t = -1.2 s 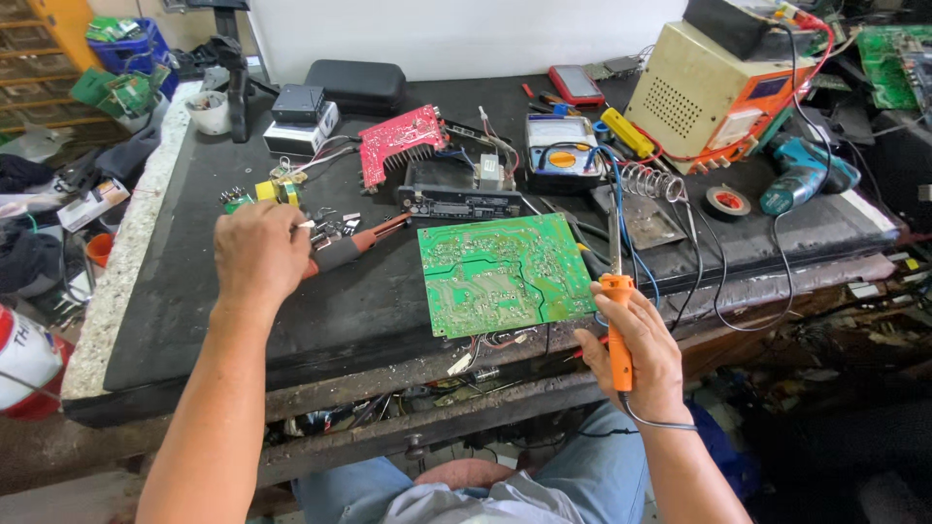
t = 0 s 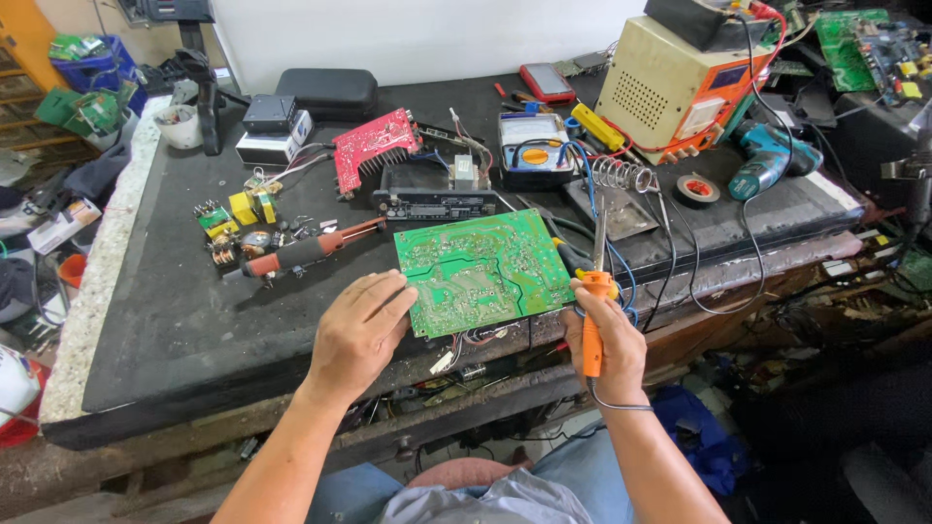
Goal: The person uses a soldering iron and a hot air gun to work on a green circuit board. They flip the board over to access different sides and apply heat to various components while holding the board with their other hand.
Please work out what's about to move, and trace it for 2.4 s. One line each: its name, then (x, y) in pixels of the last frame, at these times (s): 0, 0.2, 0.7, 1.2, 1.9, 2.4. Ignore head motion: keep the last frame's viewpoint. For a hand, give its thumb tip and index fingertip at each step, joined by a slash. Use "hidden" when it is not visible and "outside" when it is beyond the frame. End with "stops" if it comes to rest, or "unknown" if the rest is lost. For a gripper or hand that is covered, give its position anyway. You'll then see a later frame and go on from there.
green circuit board: (484, 271) (484, 254) (458, 233) stops
orange soldering iron: (594, 303) (606, 266) (569, 179) (546, 168) stops
left hand: (412, 307)/(418, 291) (404, 292)/(410, 275) (365, 223)/(369, 212) (370, 199)/(378, 163) (428, 195)/(412, 183) (379, 203)/(400, 195)
right hand: (566, 312)/(578, 291) (573, 271)/(582, 252) (517, 205)/(550, 161) (515, 179)/(533, 149) (520, 185)/(537, 156) (522, 191)/(537, 162)

